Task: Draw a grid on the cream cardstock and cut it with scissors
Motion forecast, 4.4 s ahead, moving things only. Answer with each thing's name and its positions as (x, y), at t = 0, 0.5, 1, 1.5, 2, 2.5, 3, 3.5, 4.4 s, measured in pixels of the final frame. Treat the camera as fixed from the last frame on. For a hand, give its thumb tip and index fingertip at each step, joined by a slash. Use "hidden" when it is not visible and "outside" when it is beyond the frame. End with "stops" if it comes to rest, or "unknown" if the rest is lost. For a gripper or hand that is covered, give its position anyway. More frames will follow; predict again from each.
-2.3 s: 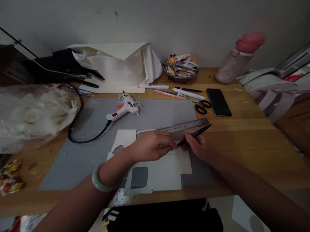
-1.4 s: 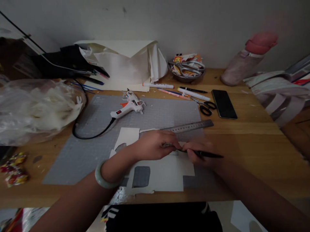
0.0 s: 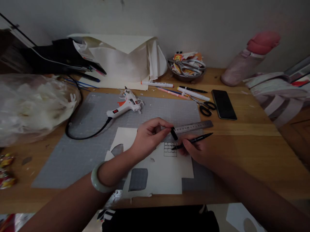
black marker pen: (192, 141) (193, 141) (194, 141) (195, 140) (200, 136) (206, 138) (205, 140) (204, 139) (201, 139)
small black pen cap: (174, 134) (174, 135) (175, 136) (175, 136) (176, 140) (176, 150) (176, 151) (176, 151) hidden
left hand: (171, 129)/(171, 128) (171, 130)/(172, 129) (172, 131)/(172, 130) (171, 131)/(172, 130) (172, 135)/(175, 135) (177, 145)/(181, 149) (174, 146)/(180, 151) (174, 147)/(180, 151) (173, 153)/(179, 157)
right hand: (181, 140)/(178, 146) (183, 139)/(179, 146) (182, 140)/(180, 147) (184, 140)/(183, 148) (189, 133)/(188, 142) (192, 136)/(189, 143) (192, 139)/(188, 146) (191, 139)/(187, 145) (189, 138)/(187, 146)

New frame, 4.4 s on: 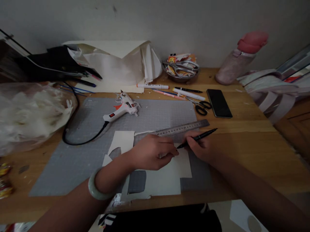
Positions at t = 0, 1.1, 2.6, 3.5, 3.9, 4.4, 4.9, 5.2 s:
black marker pen: (197, 139) (193, 137) (193, 171) (192, 131) (189, 132) (191, 131) (195, 126) (196, 126)
left hand: (170, 153)/(176, 157) (172, 151)/(176, 154) (172, 151)/(177, 154) (172, 152)/(177, 154) (172, 151)/(177, 154) (172, 150)/(176, 153) (164, 130)/(165, 130) (165, 129)/(166, 129)
right hand: (185, 138)/(184, 146) (180, 138)/(181, 145) (179, 164)/(176, 163) (183, 129)/(182, 137) (178, 133)/(177, 141) (182, 130)/(182, 137) (188, 124)/(187, 131) (188, 124)/(187, 131)

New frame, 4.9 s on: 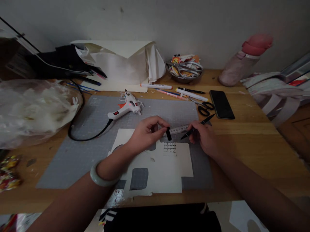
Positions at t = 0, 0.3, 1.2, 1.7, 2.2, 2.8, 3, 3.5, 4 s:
small black pen cap: (169, 135) (171, 134) (170, 148) (167, 151) (165, 149) stops
left hand: (167, 129)/(168, 129) (168, 128)/(169, 128) (169, 143)/(172, 145) (167, 149)/(173, 152) (167, 151)/(172, 157) stops

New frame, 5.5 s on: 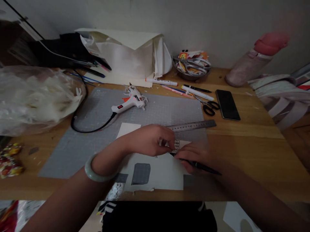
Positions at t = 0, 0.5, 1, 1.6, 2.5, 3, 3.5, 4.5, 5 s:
black marker pen: (195, 164) (192, 172) (187, 178) (190, 178) (195, 142) (195, 134) (163, 118) (162, 121) (167, 118)
right hand: (181, 162)/(175, 162) (177, 165)/(174, 163) (172, 169)/(171, 165) (175, 167)/(173, 166) (181, 141)/(178, 151) (185, 131)/(184, 141) (156, 123)/(163, 129) (156, 130)/(162, 136) (159, 123)/(167, 128)

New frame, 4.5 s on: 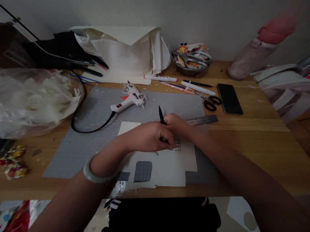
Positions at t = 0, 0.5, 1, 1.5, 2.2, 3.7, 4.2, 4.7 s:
black marker pen: (162, 119) (167, 115) (177, 109) (176, 110) (176, 110) (174, 111) (172, 114) (171, 116)
small black pen cap: (165, 140) (166, 141) (172, 147) (174, 146) (173, 147) (171, 144) (169, 143) (168, 142)
left hand: (171, 148)/(174, 153) (171, 148)/(175, 153) (174, 146)/(180, 151) stops
right hand: (156, 128)/(163, 133) (159, 120)/(167, 125) (171, 103)/(172, 113) (169, 103)/(171, 113) (169, 103)/(171, 113) (167, 106)/(169, 114) (166, 116)/(172, 121) (164, 120)/(172, 125)

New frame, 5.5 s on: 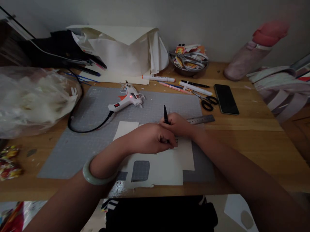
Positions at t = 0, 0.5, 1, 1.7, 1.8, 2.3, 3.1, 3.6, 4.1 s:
black marker pen: (166, 119) (167, 118) (167, 118) (198, 130) (203, 132) (196, 135) (210, 157) (194, 176) (195, 175)

